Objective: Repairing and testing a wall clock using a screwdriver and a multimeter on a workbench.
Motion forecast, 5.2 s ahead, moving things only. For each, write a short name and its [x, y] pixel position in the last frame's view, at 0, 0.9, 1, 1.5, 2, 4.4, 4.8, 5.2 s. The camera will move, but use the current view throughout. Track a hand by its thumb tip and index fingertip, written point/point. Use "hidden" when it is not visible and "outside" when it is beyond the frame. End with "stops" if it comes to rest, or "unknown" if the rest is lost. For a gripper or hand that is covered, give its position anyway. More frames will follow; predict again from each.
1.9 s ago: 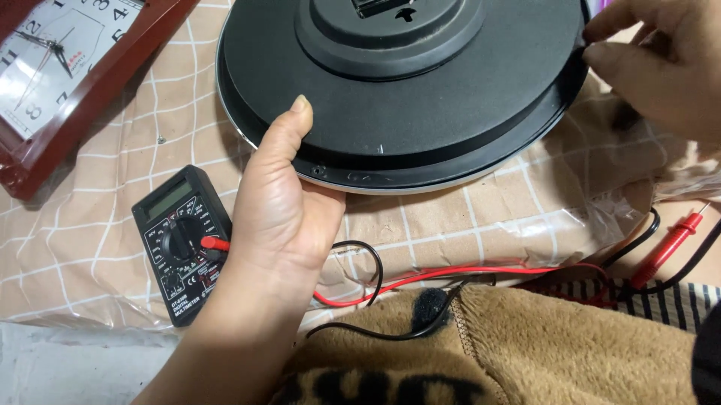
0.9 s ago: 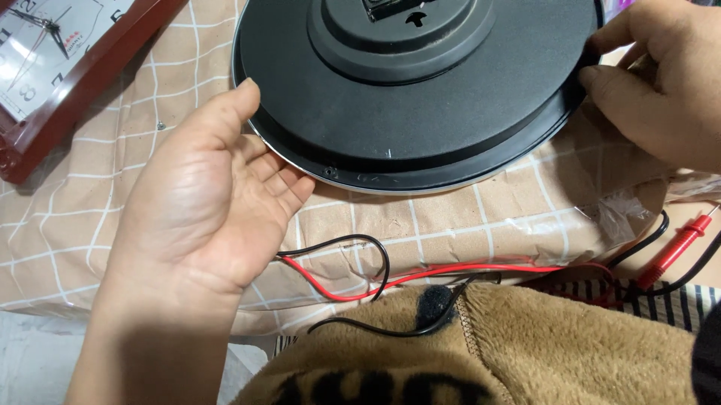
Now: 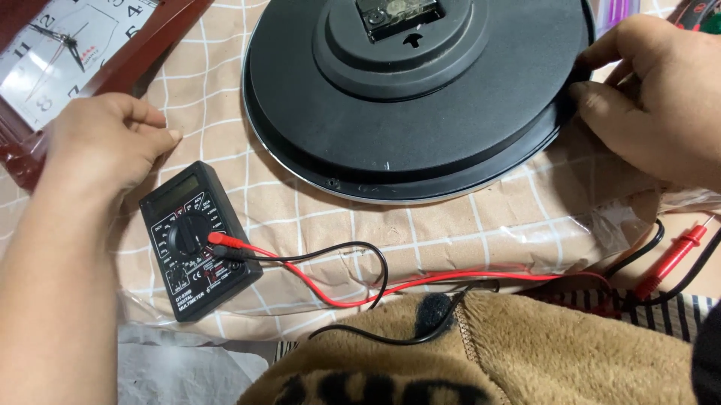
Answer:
round black wall clock: [415, 73] [395, 79] [389, 83] [382, 90] [390, 93] [373, 41] stops
small metal screw: [180, 136] [244, 149] [254, 152] [315, 164] hidden hidden [319, 179] hidden
left hand: [182, 136]/[168, 126] [194, 117]/[196, 122] [222, 137]/[225, 140] [304, 164]/[313, 170] [252, 247]/[252, 252] [315, 179]/[315, 172] [292, 186]/[295, 164] [279, 197]/[278, 157]

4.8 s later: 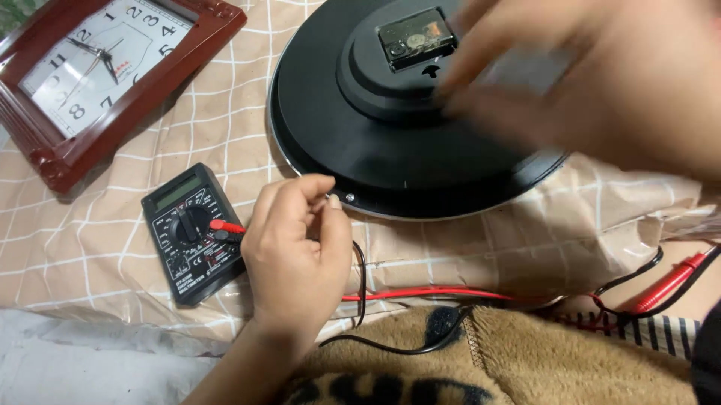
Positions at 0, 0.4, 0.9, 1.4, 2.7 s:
left hand: [324, 203]/[329, 183] [312, 213]/[310, 175] [306, 186]/[318, 174] [316, 188]/[323, 179] [305, 160]/[317, 156]

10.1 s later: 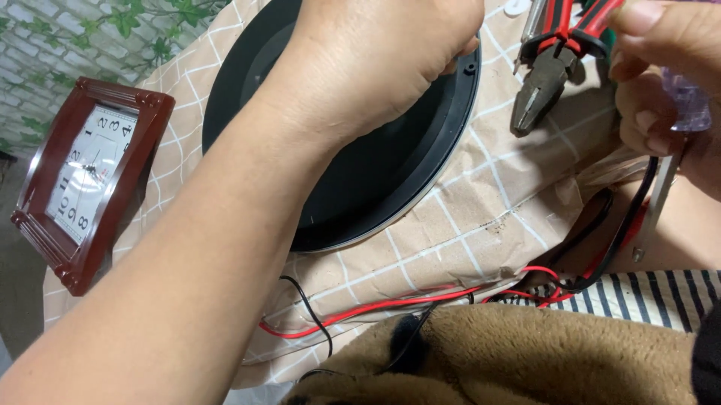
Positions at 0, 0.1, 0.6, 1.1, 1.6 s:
purple-handled screwdriver: [686, 107] [683, 107] [681, 112] [684, 120] [685, 122]
left hand: [462, 23]/[455, 64] [472, 18]/[468, 48] unknown
right hand: [618, 21]/[625, 60] [617, 23]/[622, 58] [614, 25]/[621, 46] [621, 30]/[622, 53] [618, 38]/[621, 59]

